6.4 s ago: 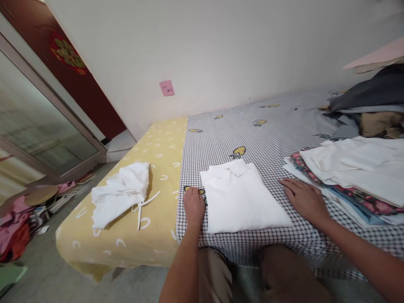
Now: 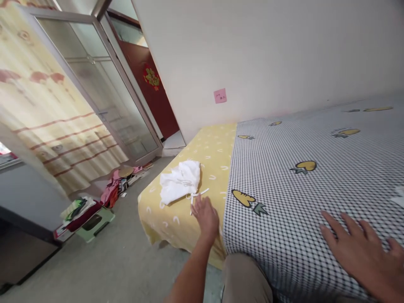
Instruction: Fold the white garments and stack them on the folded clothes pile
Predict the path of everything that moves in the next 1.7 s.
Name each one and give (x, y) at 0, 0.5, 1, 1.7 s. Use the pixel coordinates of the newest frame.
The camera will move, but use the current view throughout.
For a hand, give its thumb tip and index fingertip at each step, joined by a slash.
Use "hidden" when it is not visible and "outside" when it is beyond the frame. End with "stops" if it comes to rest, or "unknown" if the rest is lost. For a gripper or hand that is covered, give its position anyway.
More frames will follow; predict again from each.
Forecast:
white short-sleeved blouse with ties: (181, 181) (180, 181) (235, 221) (284, 276)
left hand: (210, 208)/(209, 200) (188, 192)/(191, 188) (258, 253)/(270, 264) outside/(270, 281)
right hand: (326, 228)/(327, 211) (325, 229)/(322, 211) (321, 236)/(314, 221) (351, 296)/(309, 284)

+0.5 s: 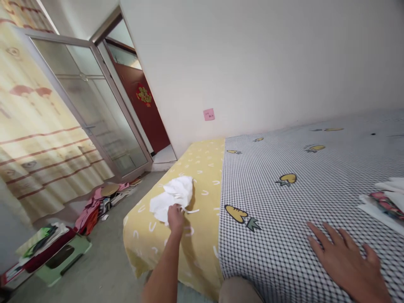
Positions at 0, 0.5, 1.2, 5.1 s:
white short-sleeved blouse with ties: (173, 198) (232, 239) (286, 299) hidden
left hand: (181, 210)/(185, 205) (257, 274)/(270, 286) outside unknown
right hand: (315, 241)/(310, 222) (313, 249)/(305, 233) outside outside

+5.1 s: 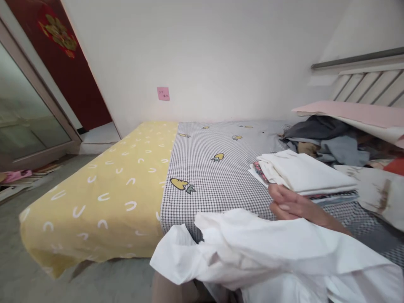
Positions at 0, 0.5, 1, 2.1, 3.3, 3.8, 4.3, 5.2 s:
white short-sleeved blouse with ties: (271, 257) (273, 257) (275, 256) (188, 207) (206, 227) (206, 224) (203, 222) (200, 225)

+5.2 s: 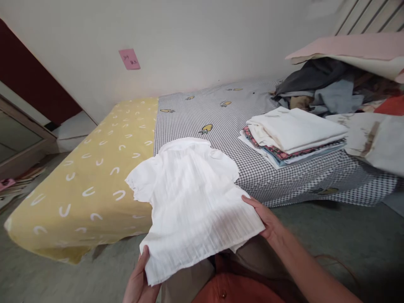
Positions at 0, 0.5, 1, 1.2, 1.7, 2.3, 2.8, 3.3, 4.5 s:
white short-sleeved blouse with ties: (193, 200) (197, 202) (187, 189) (159, 111) (188, 160) (192, 163) (191, 161) (191, 157) (190, 156)
left hand: (145, 248)/(152, 234) (81, 258)/(105, 228) (52, 127)/(39, 123) outside (149, 182)/(149, 176) (157, 197)/(154, 194) (156, 203)/(154, 203) unknown

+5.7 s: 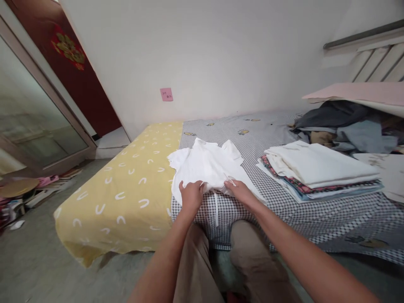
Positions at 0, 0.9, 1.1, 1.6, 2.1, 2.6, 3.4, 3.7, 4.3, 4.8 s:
white short-sleeved blouse with ties: (210, 167) (211, 175) (209, 176) (210, 177) (210, 181) (212, 176) stops
left hand: (202, 185)/(205, 186) (210, 220)/(217, 218) (204, 224)/(211, 217) (209, 223)/(209, 215) (190, 228)/(182, 218) (183, 225)/(174, 217) (186, 208)/(180, 198) (185, 207)/(180, 198) (202, 185)/(202, 175) (200, 184)/(199, 176)
right hand: (224, 181)/(221, 186) (226, 232)/(216, 226) (243, 207)/(239, 193) (264, 210)/(256, 208) (249, 195)/(240, 190) (207, 196)/(203, 187) (206, 195)/(202, 185) (205, 196)/(203, 184) (204, 194)/(203, 183) (212, 198)/(210, 184)

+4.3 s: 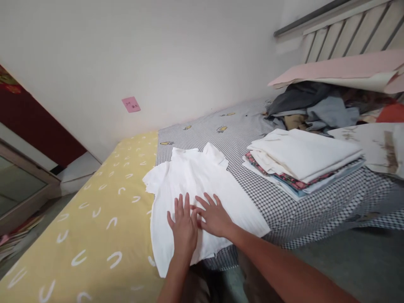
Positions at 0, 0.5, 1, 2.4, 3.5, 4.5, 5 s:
white short-sleeved blouse with ties: (196, 198) (196, 198) (196, 198) hidden (210, 199) (206, 185) (208, 188)
right hand: (194, 223)/(190, 207) (204, 224)/(198, 206) (245, 212)/(240, 212) (186, 192)/(182, 184) (186, 190)/(183, 182) (195, 184)/(190, 184) (194, 184)/(189, 184)

